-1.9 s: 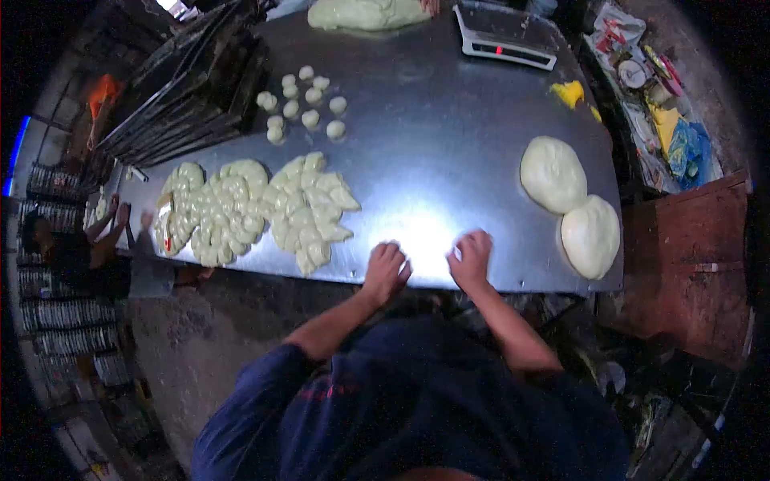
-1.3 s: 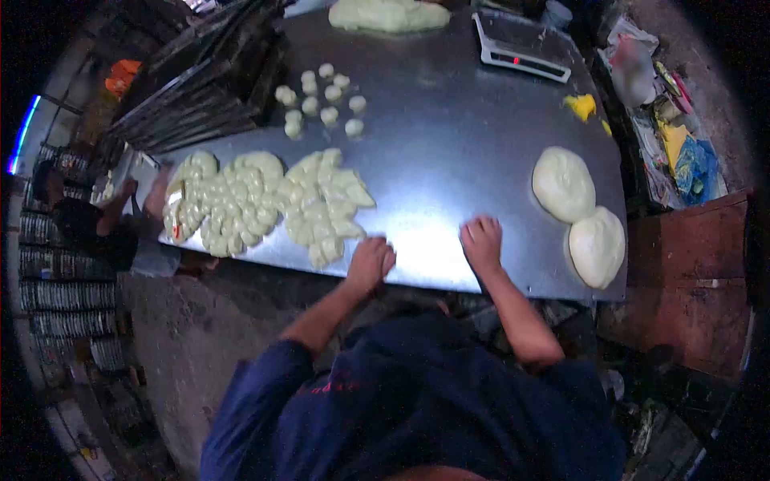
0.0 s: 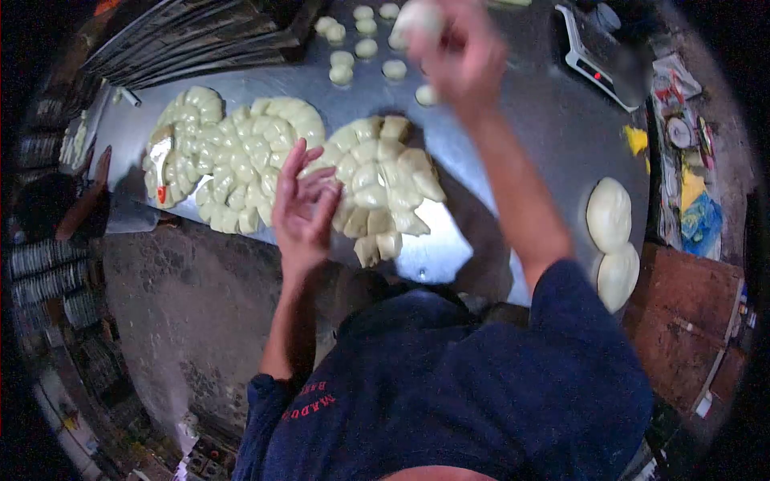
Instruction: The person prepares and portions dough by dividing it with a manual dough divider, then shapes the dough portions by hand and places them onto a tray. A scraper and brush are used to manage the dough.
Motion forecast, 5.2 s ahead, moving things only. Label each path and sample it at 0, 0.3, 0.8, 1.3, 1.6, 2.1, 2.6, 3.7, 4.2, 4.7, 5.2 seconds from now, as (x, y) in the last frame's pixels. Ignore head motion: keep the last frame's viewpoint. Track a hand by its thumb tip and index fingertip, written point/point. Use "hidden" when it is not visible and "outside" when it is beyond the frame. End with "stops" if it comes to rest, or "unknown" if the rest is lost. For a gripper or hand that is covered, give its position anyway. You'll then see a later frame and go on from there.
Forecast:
small dough ball: (463, 40) (454, 41) (442, 43) stops
small dough ball: hidden hidden (457, 195) (537, 223) (526, 275) (501, 242) (475, 204) (468, 212) (435, 27) stops
small dough ball: hidden hidden hidden (490, 203) (428, 250) (457, 235) (428, 209) (388, 255) (322, 253) (425, 50) (395, 33)
left hand: (336, 182)/(301, 143) (311, 229)/(312, 220) (439, 194)/(421, 163) (554, 212)/(528, 222) (488, 270)/(475, 258) (504, 256)/(501, 251) (492, 239)/(488, 237) (408, 282)/(400, 258) (331, 270)/(307, 249) (320, 261)/(315, 240) (400, 159)/(380, 129)
right hand: (406, 31)/(421, 20) (428, 114)/(443, 116) (472, 209)/(464, 202) (590, 276)/(589, 261) (544, 289)/(552, 285) (529, 255)/(533, 256) (525, 233)/(525, 228) (479, 246)/(480, 234) (363, 229)/(358, 184) (388, 73)/(397, 49) (399, 146)/(392, 132)

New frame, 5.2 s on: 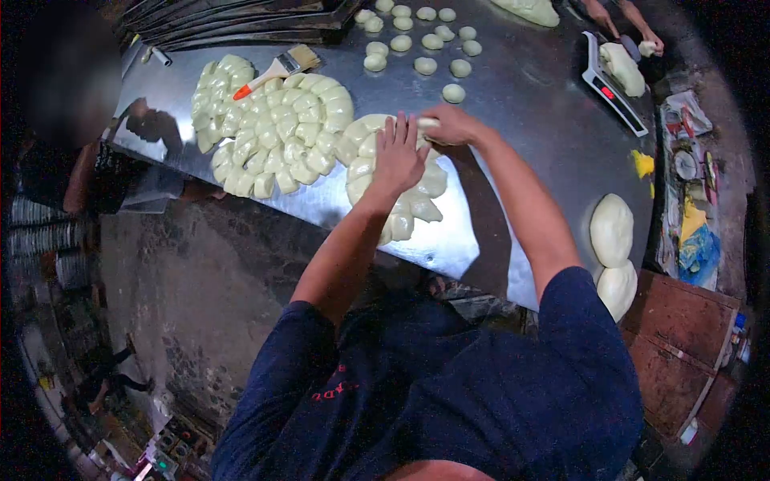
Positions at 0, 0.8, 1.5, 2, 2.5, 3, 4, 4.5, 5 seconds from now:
small dough ball: (437, 33) (410, 4) stops
small dough ball: (427, 123) (557, 281) (540, 223) (529, 235) (510, 258) (476, 239) (511, 68) (497, 73) (497, 73)
small dough ball: hidden (417, 211) (458, 190) (413, 205) (419, 238) (421, 237) (412, 223) hidden hidden
left hand: (427, 143)/(411, 112) (471, 226)/(457, 218) (511, 215)/(506, 209) (480, 229)/(479, 226) (484, 249)/(484, 244) (464, 252)/(458, 241) (454, 230)/(449, 206) (359, 134)/(352, 118) (394, 217)/(384, 220)
right hand: (425, 132)/(420, 118) (570, 292)/(575, 284) (555, 227)/(559, 225) (549, 238)/(551, 238) (544, 259)/(548, 262) (495, 239)/(512, 227) (542, 82)/(556, 68) outside (437, 174)/(456, 164)

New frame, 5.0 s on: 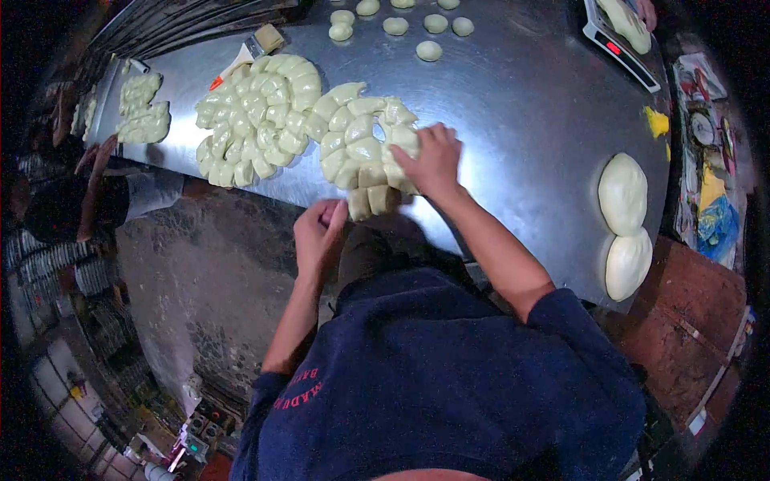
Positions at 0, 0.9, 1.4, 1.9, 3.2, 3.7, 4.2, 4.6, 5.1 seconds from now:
small dough ball: (407, 144) (541, 132) (517, 221) (523, 184) (508, 177) (540, 189) (504, 223) (485, 201) outside
small dough ball: hidden (508, 150) (445, 186) (459, 162) (455, 167) (429, 157) (430, 213) (439, 211) (358, 194)
left hand: (346, 207)/(339, 210) (559, 174)/(579, 195) (513, 231)/(506, 215) (514, 192)/(507, 185) (505, 194)/(498, 184) (485, 188)/(481, 184) (478, 247)/(471, 239) (454, 253)/(460, 232) (355, 209)/(335, 182)
right hand: (394, 151)/(416, 136) (584, 232)/(612, 186) (532, 230)/(540, 229) (545, 197)/(551, 195) (530, 191)/(538, 189) (563, 204)/(566, 205) (521, 242)/(526, 242) (504, 226)/(506, 214) outside

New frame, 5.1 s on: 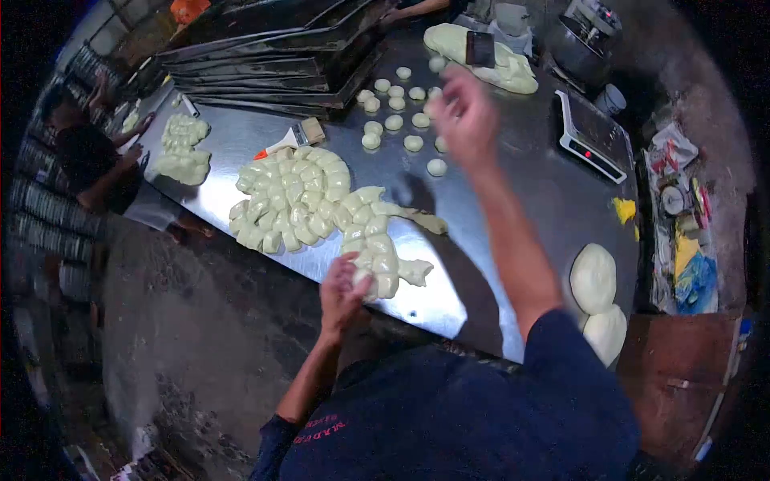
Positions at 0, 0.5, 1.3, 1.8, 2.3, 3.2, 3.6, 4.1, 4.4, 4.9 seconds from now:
small dough ball: (362, 280) (386, 203) (428, 77) (428, 77) (428, 77) (428, 77) (428, 77) hidden hidden hidden
small dough ball: hidden hidden (476, 327) (526, 292) (536, 289) (531, 318) (503, 328) hidden hidden hidden
small dough ball: hidden hidden (396, 343) (468, 300) (497, 274) (438, 307) (444, 322) (350, 278) (403, 163) hidden

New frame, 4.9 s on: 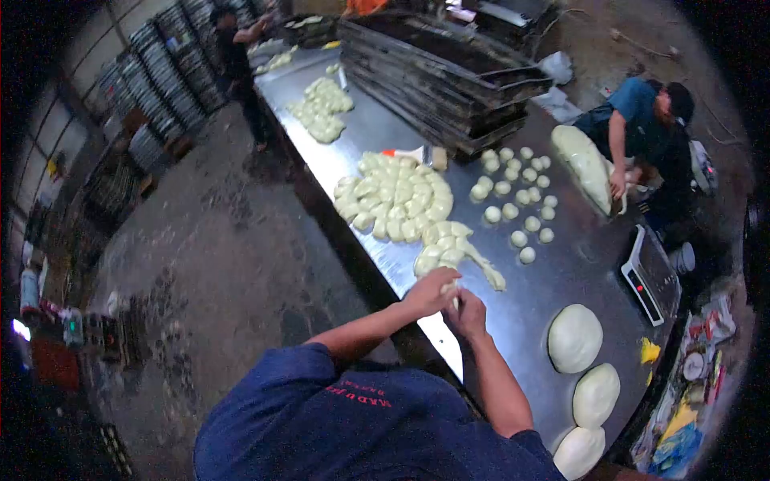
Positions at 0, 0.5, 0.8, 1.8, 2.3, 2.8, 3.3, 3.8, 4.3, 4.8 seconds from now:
small dough ball: (456, 298) (540, 399) (532, 400) (521, 403) (502, 383) (526, 325) hidden hidden hidden hidden
small dough ball: hidden hidden (490, 307) (452, 336) (461, 350) (444, 350) (410, 287) (529, 214) hidden hidden
small dough ball: hidden hidden hidden hidden hidden hidden hidden hidden (408, 297) (488, 322)
left hand: (453, 292)/(455, 278) (514, 337)/(512, 328) (518, 307)/(496, 312) (472, 342)/(469, 338) (473, 354)/(471, 350) (449, 366)/(455, 359) (420, 289)/(415, 267) (417, 264)/(403, 271) (414, 295)/(409, 288) (486, 329)/(486, 311)
right hand: (452, 303)/(455, 293) (553, 381)/(547, 375) (543, 397)/(551, 391) (519, 390)/(531, 384) (500, 374)/(505, 373) (523, 328)/(529, 319) (467, 268)/(477, 239) (523, 215)/(530, 208) (490, 328)/(490, 325) (519, 329)/(516, 323)

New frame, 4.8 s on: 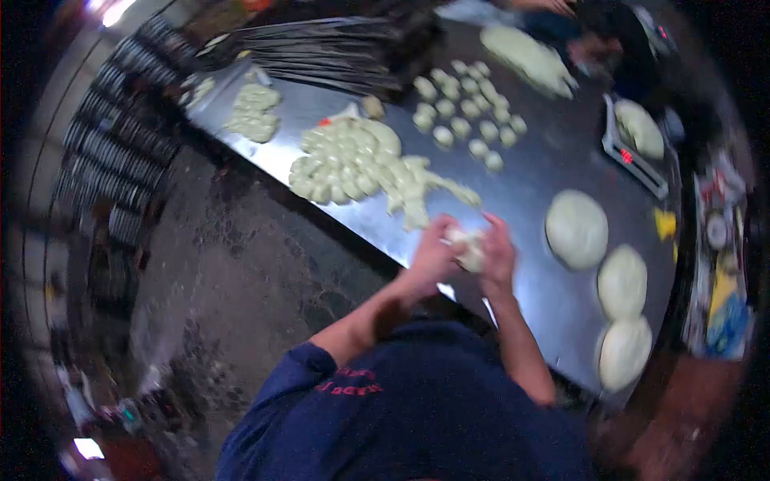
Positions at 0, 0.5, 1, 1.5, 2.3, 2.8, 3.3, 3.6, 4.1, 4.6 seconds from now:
small dough ball: (475, 253) (521, 322) (517, 287) (522, 271) (483, 122) hidden hidden hidden hidden hidden
small dough ball: (456, 240) (436, 274) (466, 271) (455, 251) (415, 259) (364, 205) hidden hidden hidden hidden
small dough piece: hidden hidden hidden hidden (418, 219) (418, 219) (418, 219) (414, 218) (552, 304) (546, 274)
small dough piece: hidden hidden hidden hidden (397, 199) (397, 199) (397, 199) (397, 199) (392, 217) (428, 237)
left hand: (456, 249)/(451, 231) (462, 277)/(455, 269) (480, 272)/(477, 268) (470, 260)/(467, 257) (418, 263)/(419, 244) (365, 205)/(357, 194) (369, 229)/(373, 232) (382, 205)/(373, 213) (395, 224)/(390, 213) (448, 240)/(440, 234)
right hand: (489, 237)/(486, 231) (517, 307)/(525, 307) (515, 277)/(519, 275) (510, 266)/(514, 265) (482, 130)/(491, 115) (374, 206)/(366, 182) (463, 88)/(469, 87) (411, 219)/(420, 193) (546, 304)/(549, 297) (537, 262)/(541, 263)

